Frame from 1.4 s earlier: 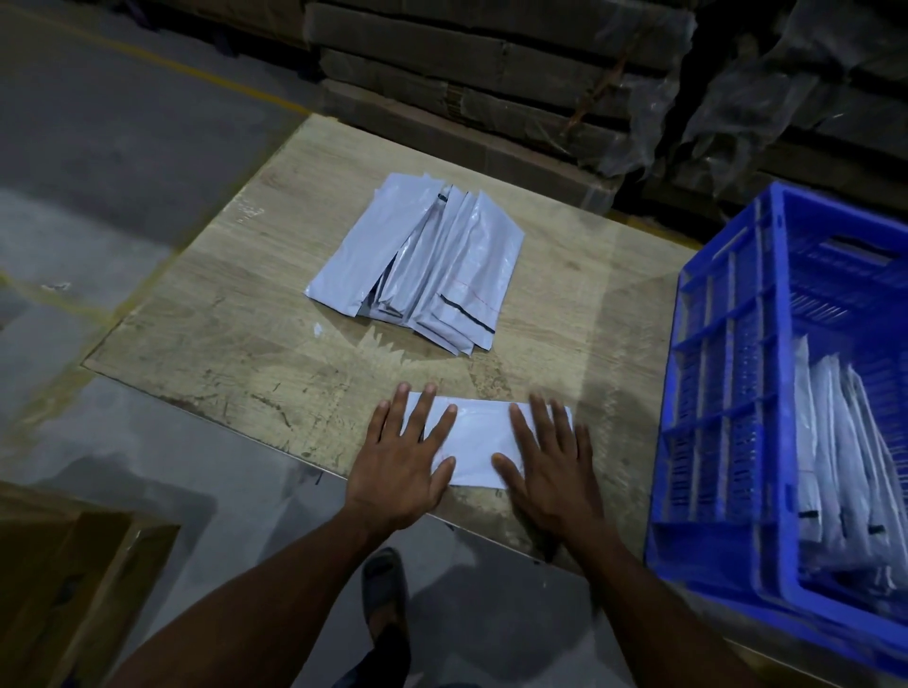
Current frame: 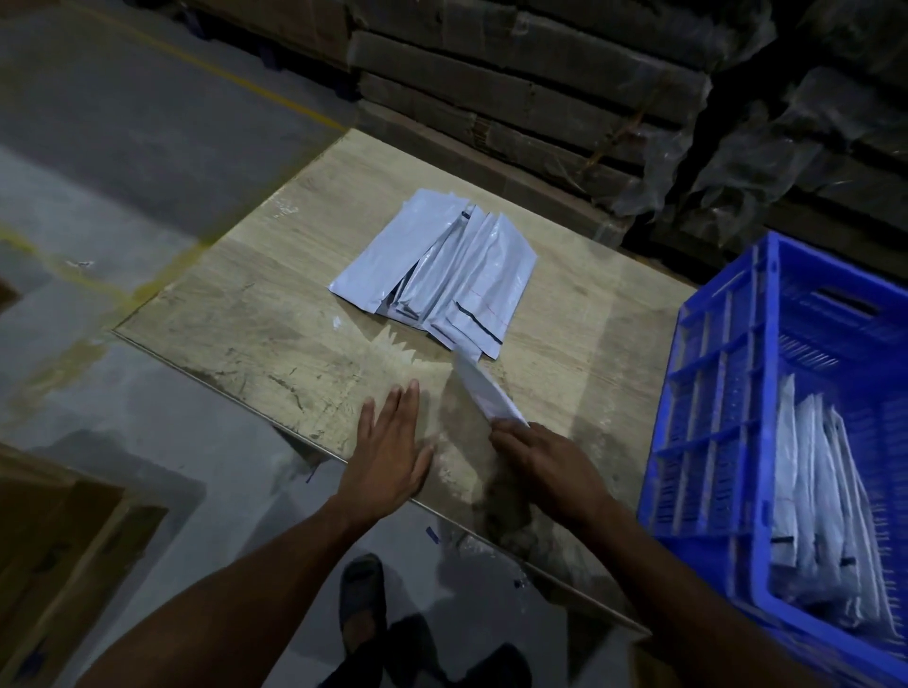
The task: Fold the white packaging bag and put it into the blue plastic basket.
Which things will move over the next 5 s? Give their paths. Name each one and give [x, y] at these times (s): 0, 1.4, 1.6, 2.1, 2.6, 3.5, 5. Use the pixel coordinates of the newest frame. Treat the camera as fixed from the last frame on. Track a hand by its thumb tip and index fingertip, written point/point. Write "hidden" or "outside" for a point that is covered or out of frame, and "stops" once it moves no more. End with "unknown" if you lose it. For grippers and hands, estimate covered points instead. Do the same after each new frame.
white packaging bag with black stripe: [491, 396] [477, 456] [475, 457] [471, 449] [474, 439] [576, 376] [887, 543]
left hand: [431, 444]/[412, 388] [450, 455]/[457, 412] [450, 456]/[455, 410] [446, 461]/[438, 407] [446, 465]/[439, 404] [492, 465]/[485, 393] [575, 484]/[585, 426]
right hand: [514, 463]/[493, 436] [476, 474]/[503, 434] [491, 483]/[518, 442] [461, 479]/[473, 435] [475, 492]/[476, 478] [582, 418]/[569, 390] [888, 512]/[878, 486]

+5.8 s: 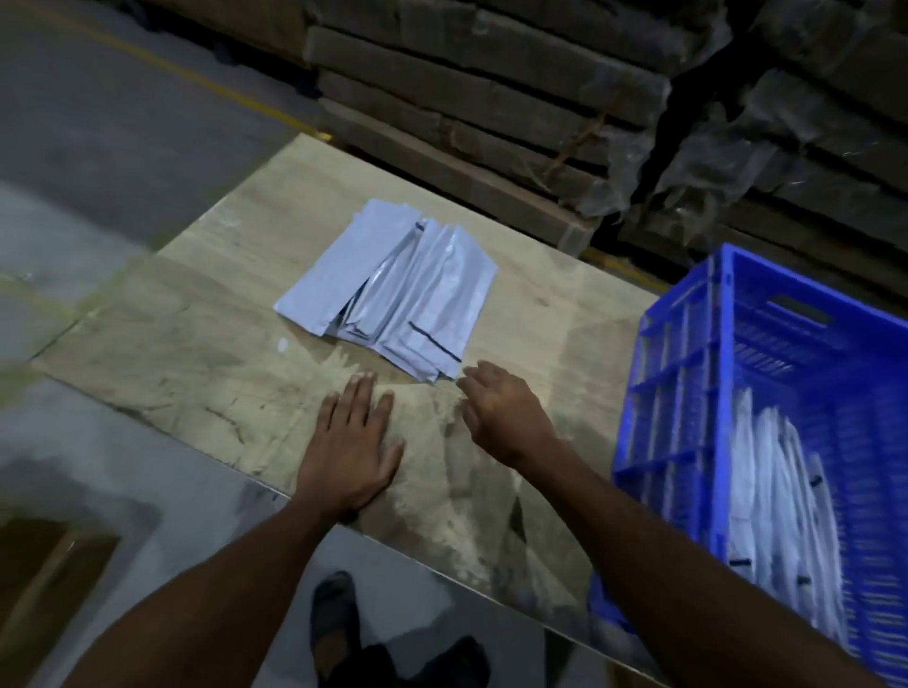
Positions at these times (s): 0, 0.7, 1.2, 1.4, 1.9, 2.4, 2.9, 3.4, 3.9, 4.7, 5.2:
white packaging bag with black stripe: [453, 301] [452, 373] [461, 452] [443, 460] [431, 457] [426, 458] [428, 461] [430, 459] [433, 459] [447, 455] [427, 424]
left hand: [398, 441]/[382, 397] [401, 443]/[396, 384] [355, 472]/[403, 425] [365, 455]/[393, 414] [426, 459]/[439, 420] [386, 459]/[378, 406] [384, 460]/[385, 409] [384, 459]/[384, 408] [387, 459]/[387, 407] [372, 467]/[391, 421] [389, 465]/[360, 394]
right hand: [474, 409]/[469, 394] [425, 456]/[431, 440] [454, 467]/[468, 423] [423, 467]/[443, 434] [451, 472]/[460, 427] [450, 469]/[479, 428] [399, 463]/[415, 421] [417, 471]/[438, 423] [425, 504]/[445, 453] [433, 519]/[417, 507] [464, 484]/[437, 464]

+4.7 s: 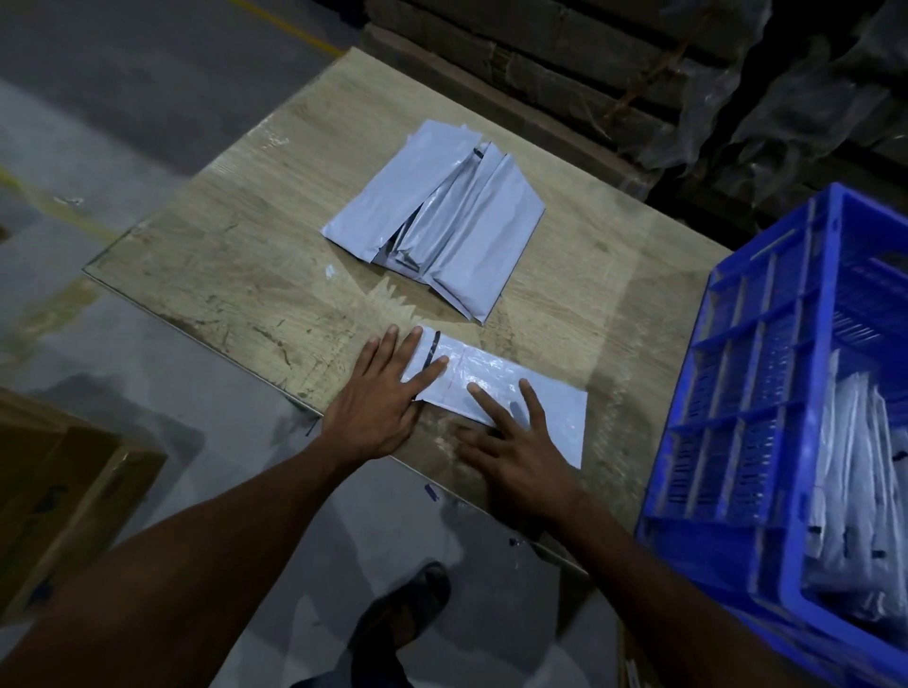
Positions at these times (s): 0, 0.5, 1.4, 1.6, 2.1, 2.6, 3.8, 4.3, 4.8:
white packaging bag with black stripe: [492, 396] [476, 360] [485, 410] [485, 410] [481, 406] [484, 406] [493, 359] outside outside
left hand: [416, 400]/[437, 357] [434, 399]/[410, 324] [431, 406]/[435, 355] [430, 404]/[435, 355] [430, 404]/[437, 353] [428, 404]/[437, 353] [447, 399]/[434, 335] [592, 458]/[583, 415] [625, 465]/[623, 415]
right hand: [476, 456]/[460, 444] [515, 422]/[489, 399] [448, 419]/[450, 380] [442, 411]/[458, 371] [489, 415]/[509, 373] [489, 434]/[519, 383] [538, 415]/[514, 395] outside outside

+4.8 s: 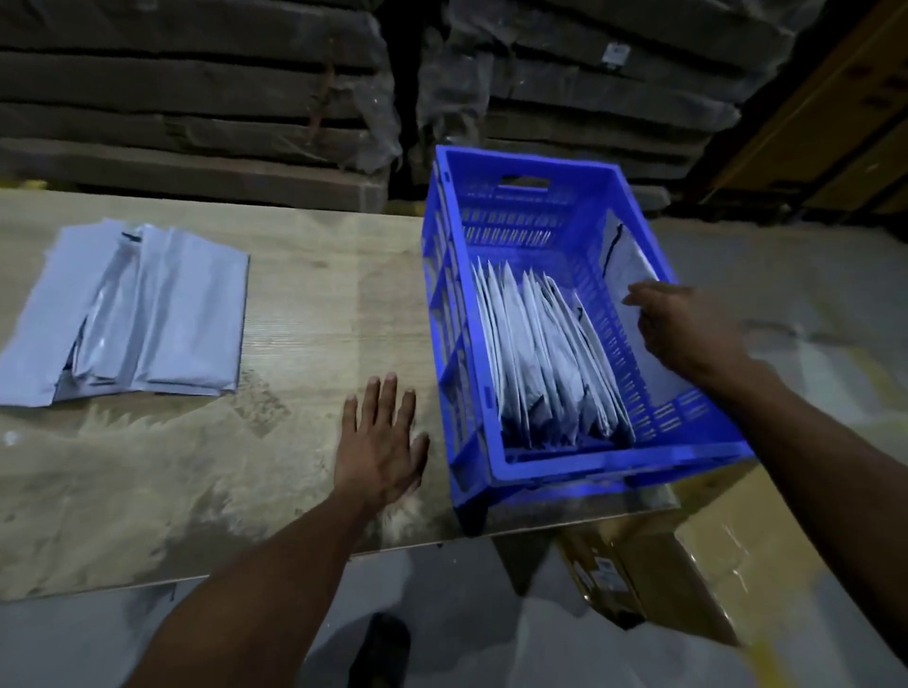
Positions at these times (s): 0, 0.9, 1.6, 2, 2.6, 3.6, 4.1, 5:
white packaging bag with black stripe: [638, 305] [596, 338] hidden hidden hidden hidden hidden hidden
white packaging bag with black stripe: [199, 312] [199, 312] [199, 312] [199, 312] [197, 308] [236, 375] [269, 460] [269, 456]
left hand: [421, 435]/[404, 394] [422, 432]/[404, 388] [376, 454]/[362, 417] [202, 480]/[167, 449] [171, 462]/[123, 426] [176, 465]/[119, 420] [161, 477]/[161, 451] [223, 475]/[217, 432]
right hand: [657, 323]/[633, 304] [595, 343]/[589, 329] [499, 285]/[497, 269] [260, 364]/[259, 352] [209, 382]/[214, 365] [219, 442]/[202, 398] [226, 483]/[236, 449] [253, 478]/[251, 431]

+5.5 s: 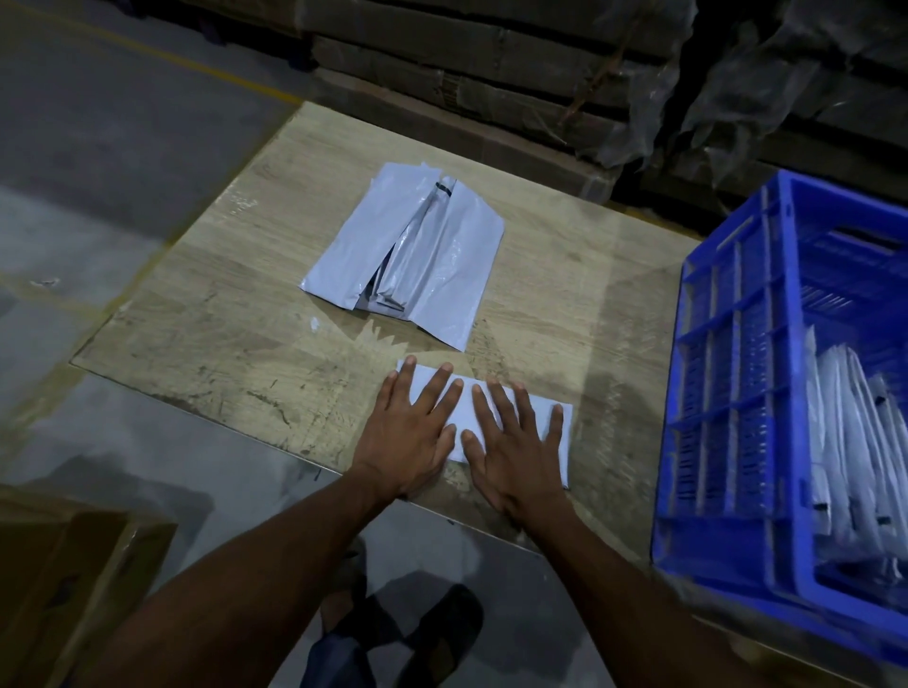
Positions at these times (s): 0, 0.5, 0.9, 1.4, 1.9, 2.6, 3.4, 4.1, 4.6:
white packaging bag with black stripe: [482, 423] [486, 424] [480, 422] [482, 424] [486, 427] [482, 425] [460, 394] [497, 433] [495, 454]
left hand: [448, 426]/[449, 385] [445, 425]/[446, 384] [413, 399]/[410, 361] [451, 421]/[459, 384] [419, 418]/[426, 378] [430, 426]/[425, 370] [427, 430]/[403, 355] [427, 429]/[414, 363] [431, 437]/[433, 387]
right hand: [470, 431]/[483, 391] [492, 444]/[522, 399] [493, 446]/[522, 402] [499, 445]/[520, 401] [438, 424]/[453, 382] [476, 477]/[477, 419] [505, 458]/[482, 433] [505, 442]/[485, 389] [440, 455]/[443, 414]

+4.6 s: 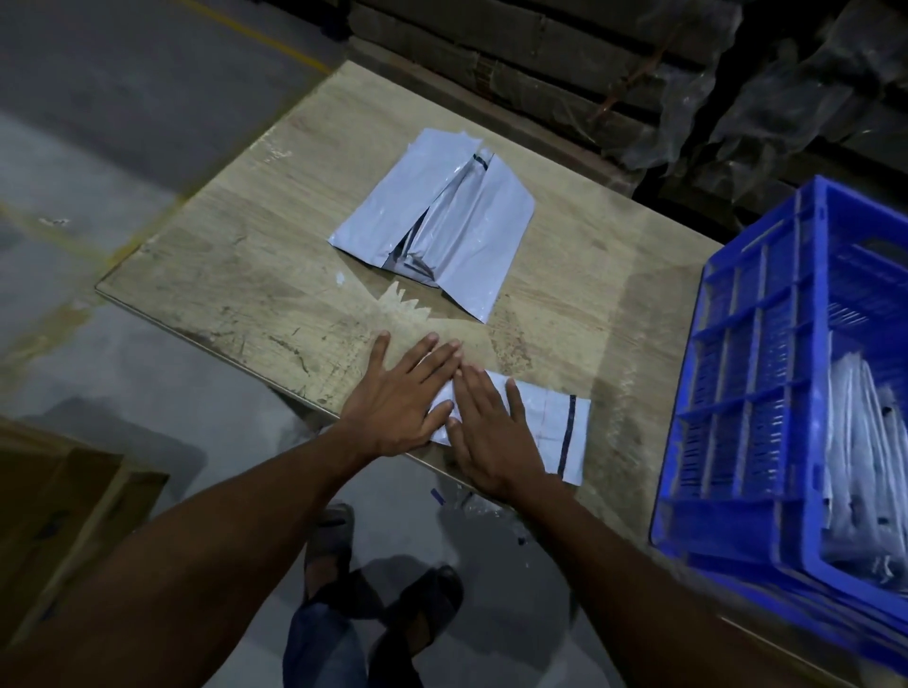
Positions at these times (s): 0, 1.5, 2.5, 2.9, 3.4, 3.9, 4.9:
white packaging bag with black stripe: [508, 424] [492, 411] [494, 404] [508, 407] [731, 313] outside hidden
left hand: [446, 401]/[451, 354] [482, 410]/[484, 373] [460, 435]/[458, 360] [441, 413]/[478, 375] [550, 430]/[529, 362] [636, 440]/[634, 392] [620, 434]/[599, 411]
right hand: [454, 418]/[460, 380] [501, 429]/[513, 386] [494, 465]/[501, 447] [496, 485]/[477, 453] [736, 322]/[733, 282] outside outside

